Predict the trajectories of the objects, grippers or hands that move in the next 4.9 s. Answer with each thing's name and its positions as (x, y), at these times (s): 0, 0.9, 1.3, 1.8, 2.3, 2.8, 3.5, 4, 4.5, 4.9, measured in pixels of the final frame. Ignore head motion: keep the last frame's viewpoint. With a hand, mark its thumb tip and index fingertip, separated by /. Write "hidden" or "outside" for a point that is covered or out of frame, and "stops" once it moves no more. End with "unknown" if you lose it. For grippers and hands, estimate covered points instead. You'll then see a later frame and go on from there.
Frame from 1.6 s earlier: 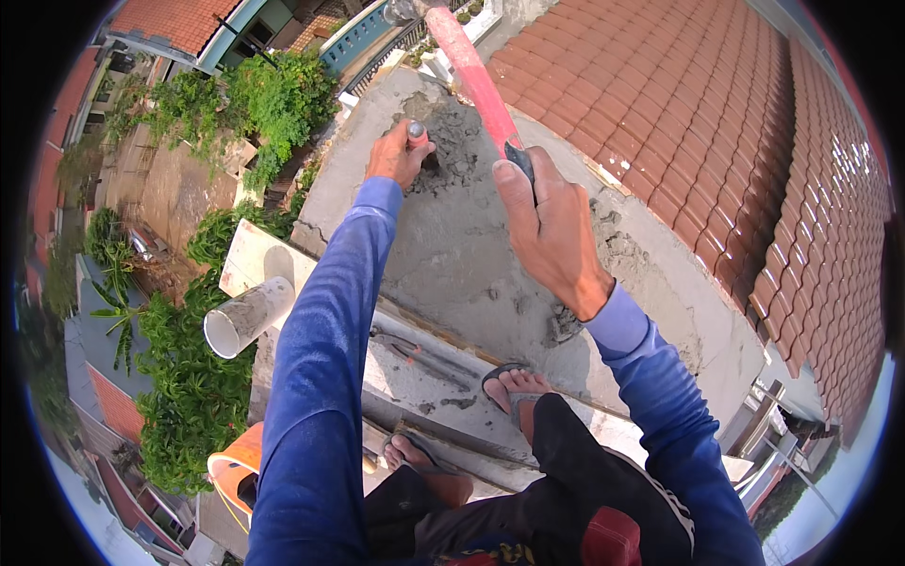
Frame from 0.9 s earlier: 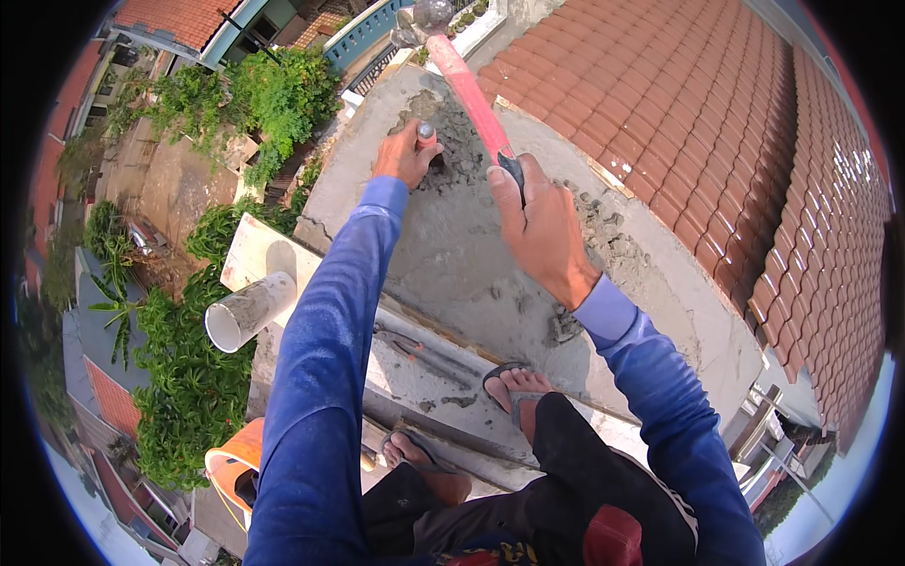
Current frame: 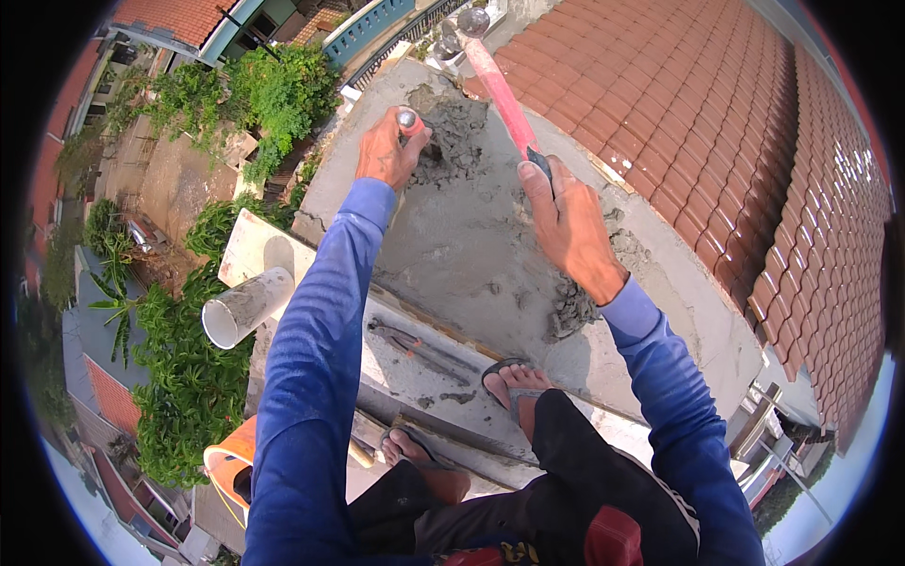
hammer with pink-red handle: (503, 99) (513, 154) (514, 179) (480, 152) (453, 153) (436, 157) (421, 117) (421, 112) (441, 140) (426, 105)
chisel with pink-orange grip: (414, 130) (417, 146) (395, 136) (412, 144) (418, 150) (422, 150) (412, 141) (417, 134) (425, 145) (412, 136)
left hand: (424, 134)/(409, 123) (435, 144)/(413, 143) (413, 131)/(390, 130) (429, 141)/(410, 138) (436, 145)/(415, 144) (436, 148)/(415, 141) (426, 140)/(410, 133) (432, 135)/(419, 132) (437, 145)/(424, 138) (425, 136)/(407, 131)
right hand: (526, 168)/(538, 182) (542, 222)/(552, 241) (541, 240)/(549, 243) (521, 207)/(543, 208) (500, 204)/(526, 206) (489, 189)/(510, 175) (484, 167)/(507, 157) (484, 167)/(506, 149) (490, 176)/(521, 170) (497, 162)/(524, 171)

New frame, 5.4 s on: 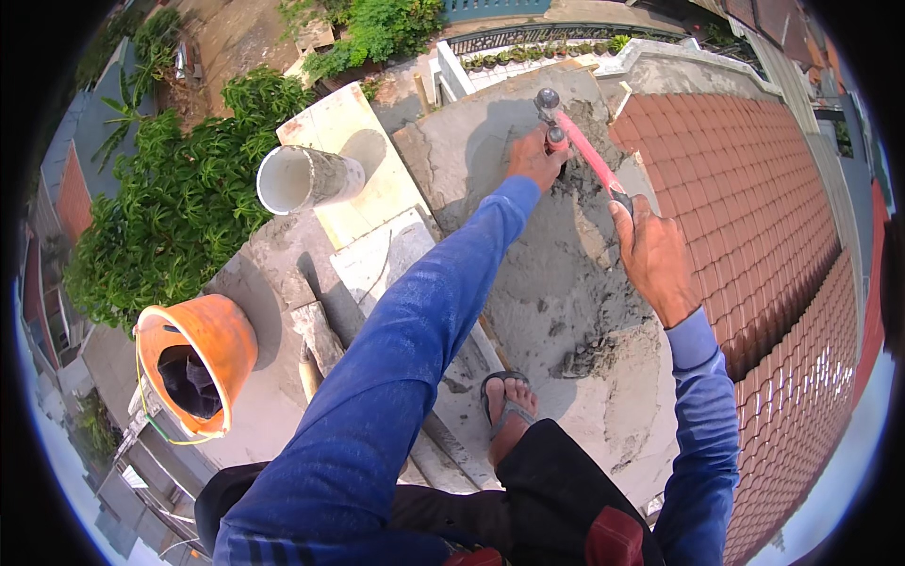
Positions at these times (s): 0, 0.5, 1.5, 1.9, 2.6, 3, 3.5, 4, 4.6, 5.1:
hammer with pink-red handle: (588, 153) (621, 145) (565, 352) (567, 365) (567, 365) (567, 365) (567, 365) (567, 365) (567, 365) (569, 358)
chisel with pink-orange grip: (557, 144) (555, 146) (379, 304) (394, 262) stops
short white PVC pipe: (310, 178) (310, 178) (310, 178) (310, 178) (560, 99) (572, 132) (568, 142) (629, 132) (443, 394) (429, 383)
left hand: (564, 153)/(553, 140) (564, 157)/(554, 139) (390, 320)/(377, 291) (412, 285)/(392, 254) (412, 291)/(390, 251) (409, 291)/(385, 250) (408, 291)/(386, 247) stops
right hand: (617, 210)/(638, 212) (634, 219)/(645, 225) (561, 391)/(577, 389) (476, 298)/(500, 213) (567, 109)/(608, 43) (576, 153)/(596, 94) (579, 166)/(576, 105) (656, 135)/(683, 111) (434, 378)/(443, 338) (550, 360)/(572, 349)

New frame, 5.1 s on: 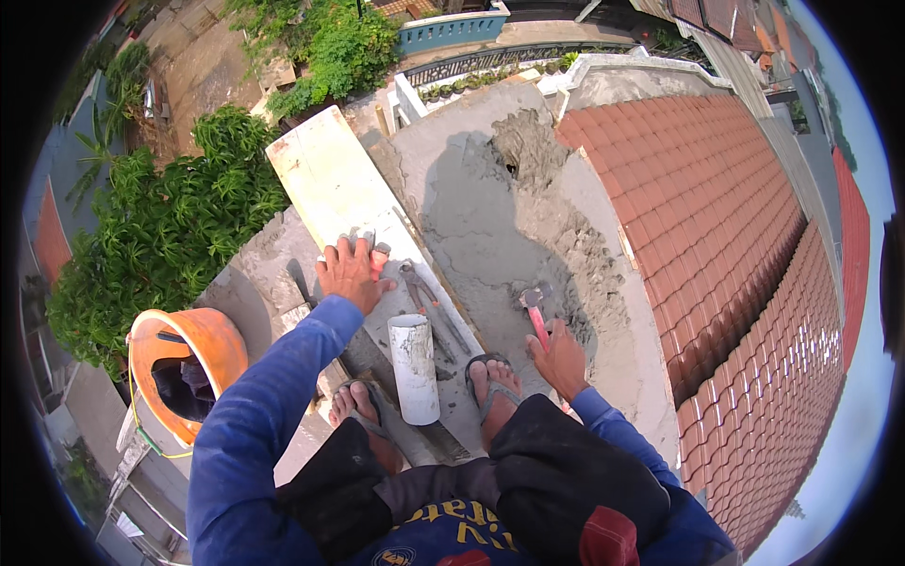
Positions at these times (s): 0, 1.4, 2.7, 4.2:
hammer with pink-red handle: (542, 333) (502, 110) (480, 47) (526, 99)
right hand: (525, 340)/(543, 329) (551, 142)/(568, 140) (539, 97)/(558, 109) (552, 142)/(564, 134)

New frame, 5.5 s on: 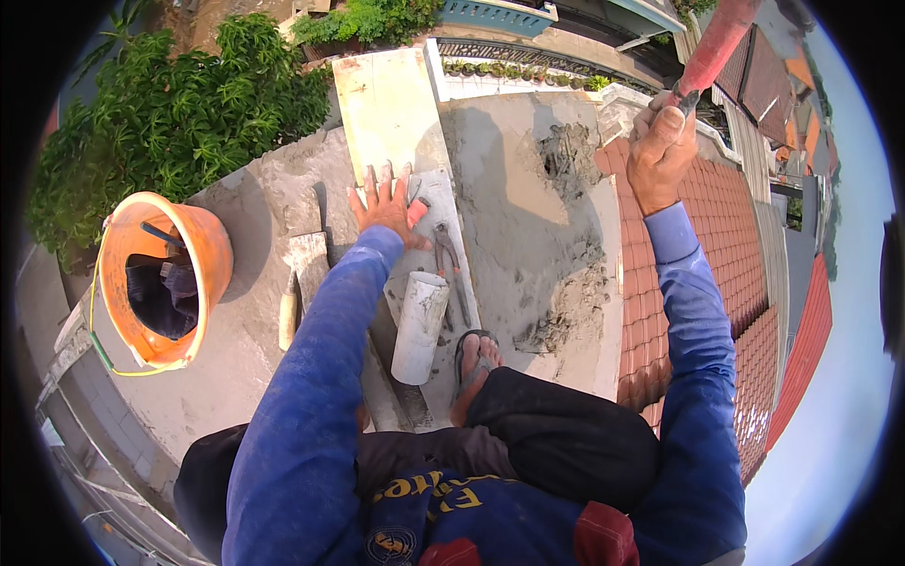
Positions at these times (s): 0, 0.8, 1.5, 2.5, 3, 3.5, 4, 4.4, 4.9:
hammer with pink-red handle: (711, 54) (585, 198) (566, 313) (557, 332) stops
trowel with wooden handle: (291, 283) (291, 283) (291, 283) (291, 283) (291, 283) (291, 283) (284, 307) (264, 270) (589, 204)
right hand: (658, 120)/(647, 118) (604, 220)/(619, 224) (558, 345)/(563, 352) (527, 307)/(536, 297) (473, 298)/(480, 282) (315, 262)/(300, 243) (276, 324)/(283, 311) (232, 295)/(242, 303) (580, 242)/(591, 217)

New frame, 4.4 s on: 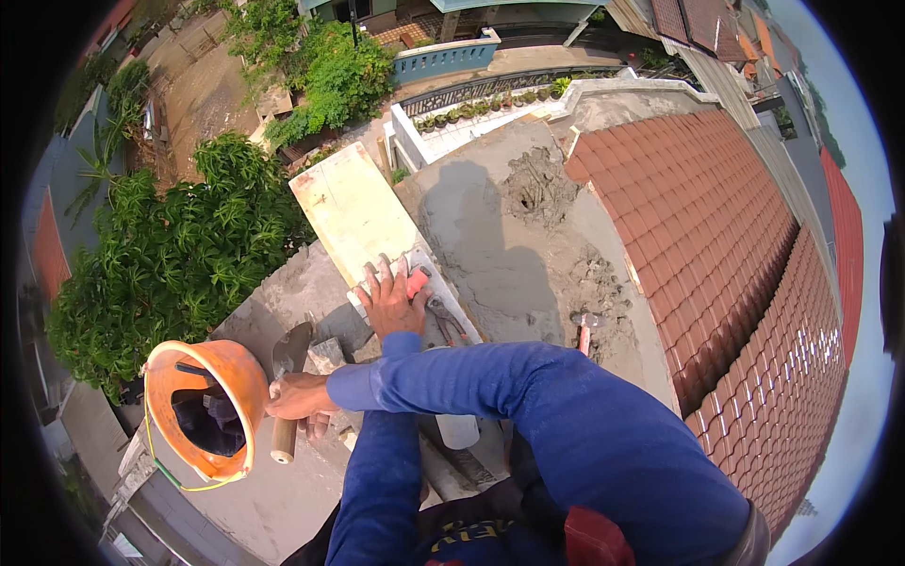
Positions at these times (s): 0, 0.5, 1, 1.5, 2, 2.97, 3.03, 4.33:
trowel with wooden handle: (288, 385) (547, 230) (531, 189) (552, 219) (538, 183) (563, 182) (550, 187) (508, 193)
right hand: (268, 411)/(280, 415) (562, 272)/(569, 241) (563, 198)/(568, 196) (588, 244)/(587, 245) (563, 196)/(563, 192) (590, 194)/(590, 191) (578, 196)/(584, 196) (531, 204)/(533, 201)

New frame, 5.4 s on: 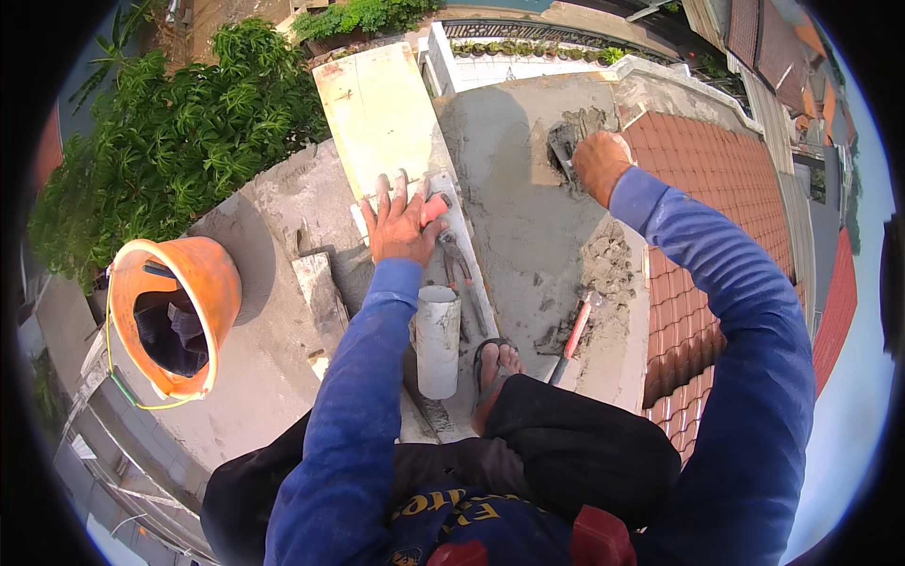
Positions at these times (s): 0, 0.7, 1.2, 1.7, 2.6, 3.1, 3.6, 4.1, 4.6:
trowel with wooden handle: (570, 150) (592, 157) (597, 172) (600, 161) (605, 171) (626, 178) (620, 190) (604, 165) (593, 181)
right hand: (600, 166)/(598, 161) (627, 163)/(627, 165) (639, 187)/(634, 179) (638, 160)/(638, 159) (637, 192)/(638, 184) (644, 217)/(650, 199) (642, 218)/(641, 205) (637, 178)/(631, 174) (636, 192)/(614, 174)

